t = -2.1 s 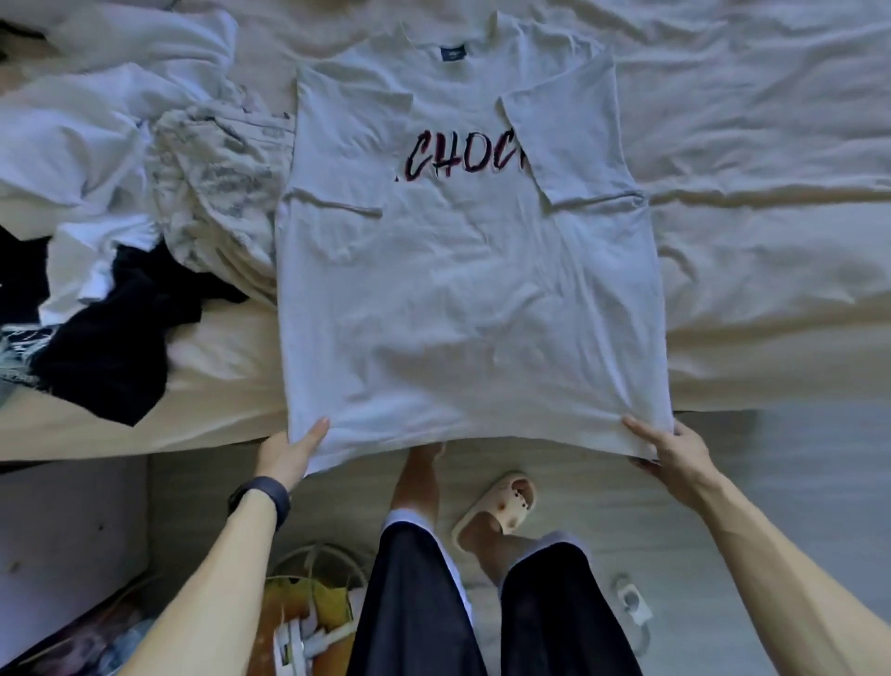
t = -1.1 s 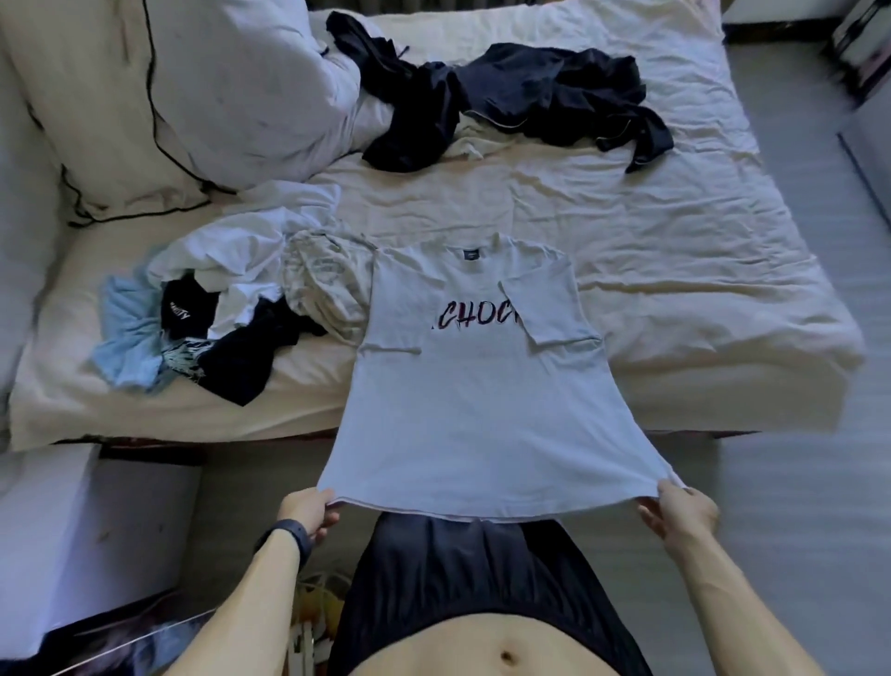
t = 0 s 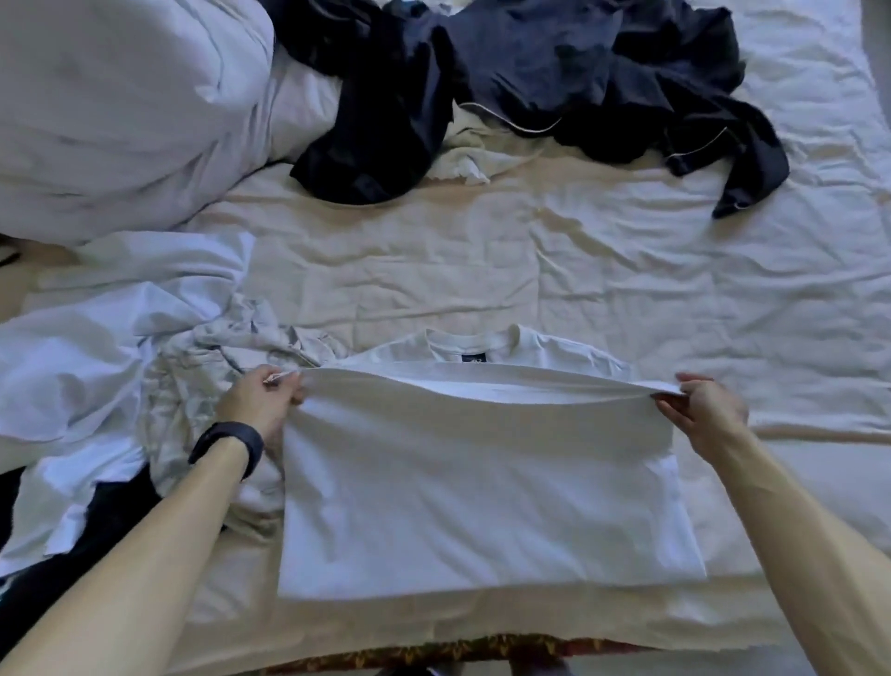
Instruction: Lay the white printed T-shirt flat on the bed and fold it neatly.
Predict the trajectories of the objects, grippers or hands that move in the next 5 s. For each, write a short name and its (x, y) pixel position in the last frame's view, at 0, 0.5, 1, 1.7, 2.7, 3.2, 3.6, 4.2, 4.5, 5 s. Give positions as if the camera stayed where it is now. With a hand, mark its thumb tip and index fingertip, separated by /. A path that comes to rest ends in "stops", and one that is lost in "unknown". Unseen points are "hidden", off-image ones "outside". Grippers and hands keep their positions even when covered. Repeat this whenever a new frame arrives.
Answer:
white T-shirt with dark red lettering: (480, 474) (480, 454) (482, 439) (482, 437) (479, 438) (583, 512) (579, 515) (560, 509) (556, 501) (559, 501)
left hand: (296, 371)/(293, 381) (303, 361)/(295, 372) (306, 333)/(298, 340) (376, 389)/(357, 354) (307, 551)/(305, 561) (395, 650)/(391, 646) outside (471, 433)/(463, 398) (502, 487)/(492, 444) (543, 537)/(529, 487)
right hand: (682, 394)/(672, 379) (627, 351)/(638, 359) (642, 324)/(649, 335) (595, 362)/(622, 347) (669, 517)/(668, 536) (810, 586)/(822, 616) (782, 605)/(789, 621) (596, 431)/(607, 393) (535, 476)/(540, 433) (597, 529)/(601, 479)

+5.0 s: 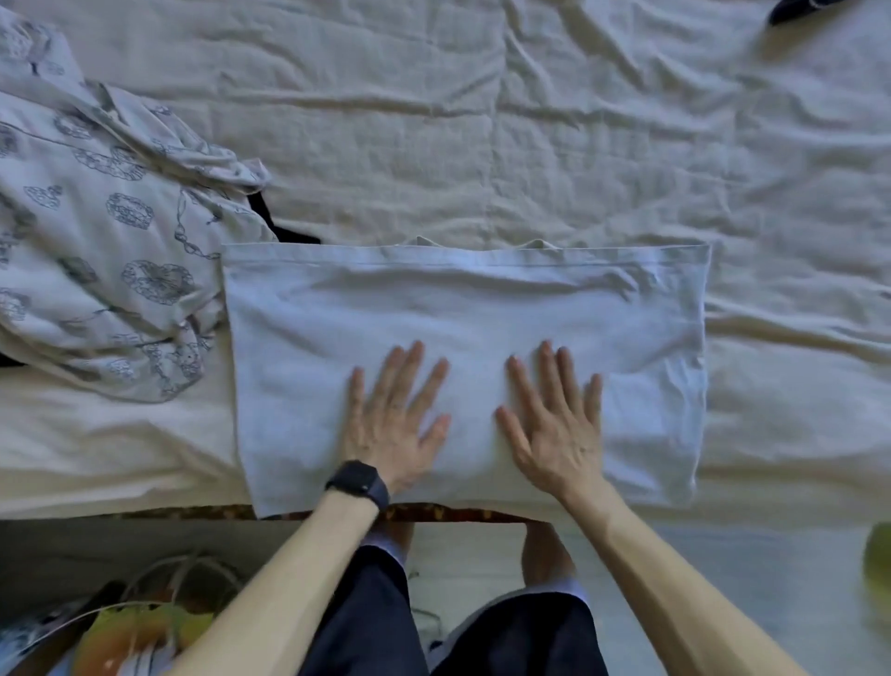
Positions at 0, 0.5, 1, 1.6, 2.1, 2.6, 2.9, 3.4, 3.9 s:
white T-shirt with dark red lettering: (471, 376) (483, 386) (569, 428) (576, 459) (527, 452) (385, 453) (338, 418) (333, 419) (373, 382)
left hand: (443, 412)/(437, 356) (642, 511)/(671, 456) (716, 509)/(699, 469) (688, 518)/(690, 522) (678, 557)/(657, 534) (290, 570)/(299, 553) (246, 518)/(258, 518) (253, 504)/(264, 506) (285, 501)/(253, 483)
right hand: (509, 410)/(526, 358) (718, 426)/(730, 381) (755, 446)/(753, 396) (701, 353)/(686, 353) (694, 330)/(698, 322) (339, 320)/(346, 311) (251, 322)/(277, 312) (200, 327)/(239, 308) (445, 479)/(490, 461)

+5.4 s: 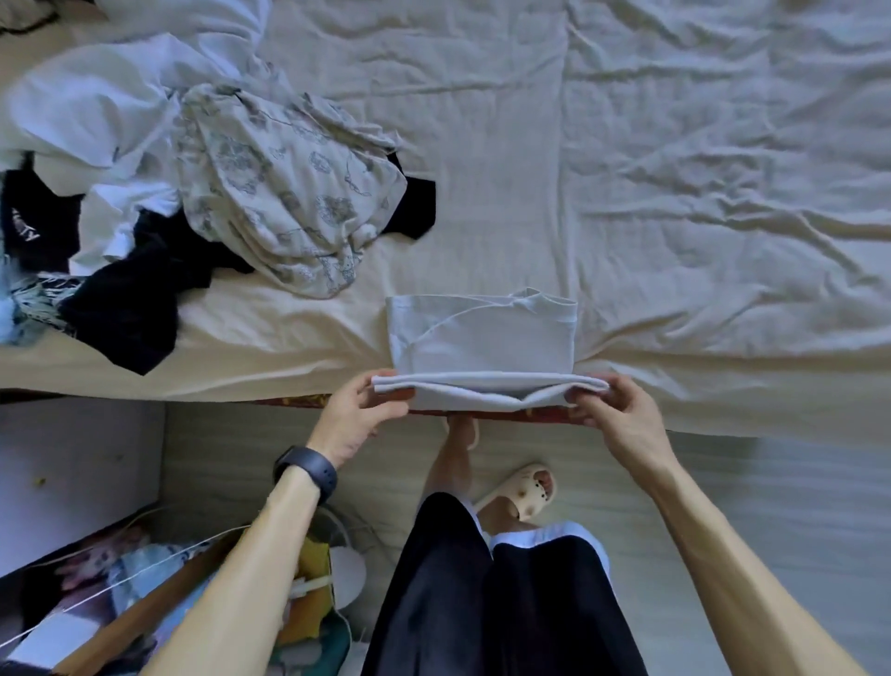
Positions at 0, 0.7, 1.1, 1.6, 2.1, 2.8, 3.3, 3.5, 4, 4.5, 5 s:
white T-shirt with dark red lettering: (484, 355) (477, 332) (480, 334) (482, 332) (818, 336) hidden hidden outside outside outside outside
left hand: (406, 404)/(399, 383) (406, 286)/(396, 302) (411, 311)/(399, 317) (410, 293)/(399, 302) (606, 248)/(621, 279) unknown
right hand: (577, 397)/(577, 386) (568, 284)/(569, 305) (551, 313)/(566, 330) (568, 310)/(564, 313) outside unknown

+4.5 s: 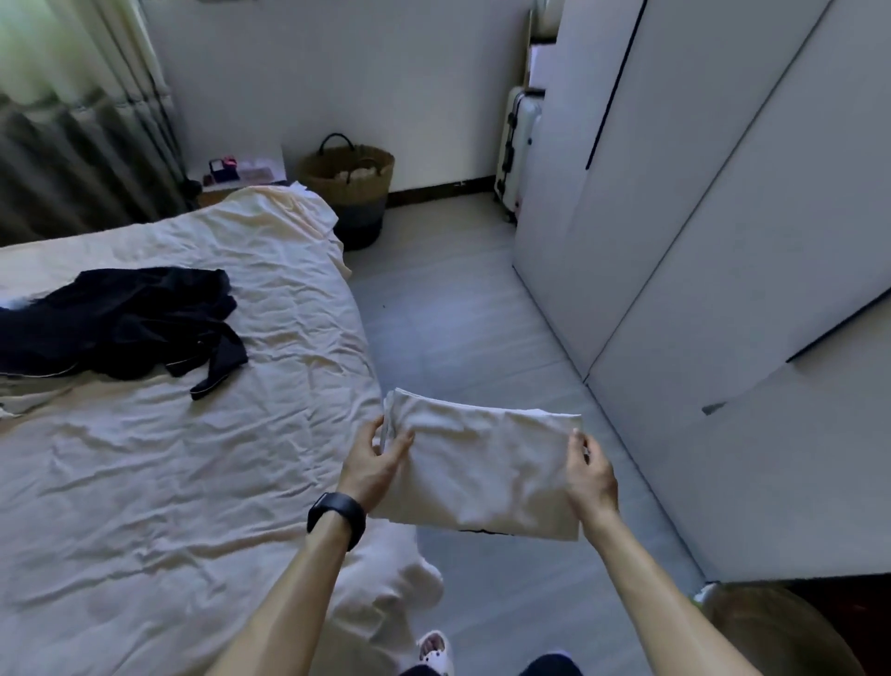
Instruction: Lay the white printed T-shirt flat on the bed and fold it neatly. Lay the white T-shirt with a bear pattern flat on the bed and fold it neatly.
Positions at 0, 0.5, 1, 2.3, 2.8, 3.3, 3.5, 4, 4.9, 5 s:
white T-shirt with dark red lettering: (480, 467) (477, 388) (388, 391) (299, 456) (306, 463) stops
left hand: (410, 429)/(392, 412) (406, 396)/(391, 397) (337, 444)/(326, 458) (302, 467)/(272, 484) (310, 476)/(280, 489) (315, 477)/(285, 488) (313, 479)/(282, 490) (317, 531)/(288, 540) unknown
right hand: (575, 432)/(562, 444) (522, 322)/(526, 341) (382, 317)/(384, 323) (286, 424)/(271, 417) (297, 447)/(271, 442) (301, 450)/(275, 447) (296, 449)/(270, 445) (307, 409)/(286, 411) outside unknown

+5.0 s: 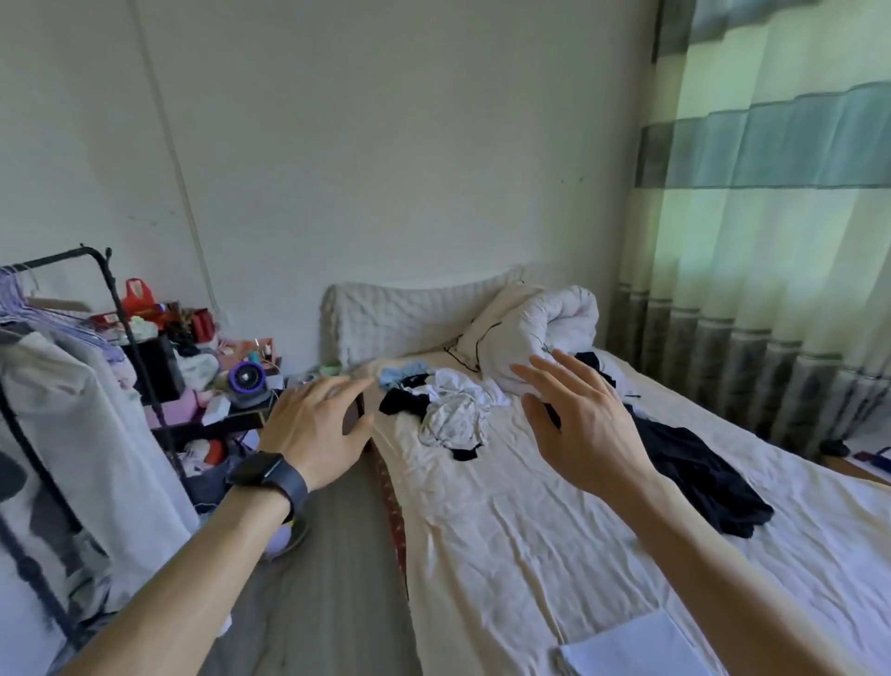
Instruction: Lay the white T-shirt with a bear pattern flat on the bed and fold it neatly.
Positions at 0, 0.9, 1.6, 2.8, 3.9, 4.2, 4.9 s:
white T-shirt with bear pattern: (457, 383) (457, 383) (457, 383) (457, 383) (457, 320) (457, 326) (486, 318)
left hand: (367, 413)/(367, 374) (308, 323)/(315, 311) (343, 342)/(348, 338) (406, 377)/(415, 374) (455, 267)/(452, 268) (454, 275)/(458, 274) (465, 255)/(465, 255)
right hand: (531, 397)/(519, 369) (394, 326)/(395, 315) (395, 345)/(398, 340) (426, 368)/(443, 365) (458, 268)/(465, 264) (455, 262)/(454, 278) (488, 266)/(488, 267)

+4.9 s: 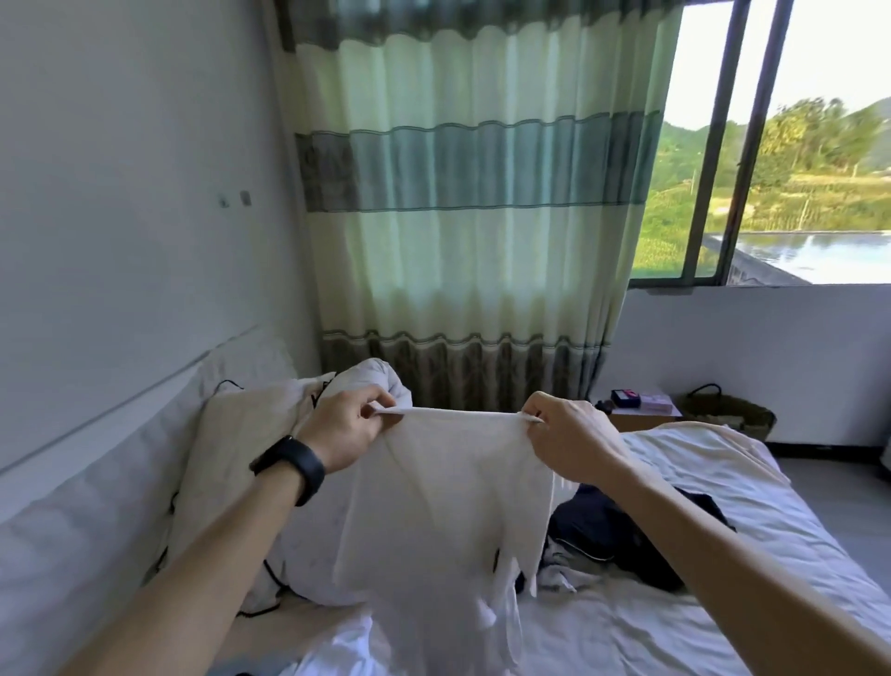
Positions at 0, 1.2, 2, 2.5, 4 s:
white T-shirt with bear pattern: (448, 523) (478, 559) (504, 621) (440, 625) outside
left hand: (395, 413)/(394, 412) (463, 393)/(439, 410) (465, 518)/(436, 513) (406, 512)/(390, 500) outside
right hand: (540, 419)/(527, 421) (510, 634)/(526, 645) (461, 489)/(463, 469) (597, 529)/(598, 536) outside

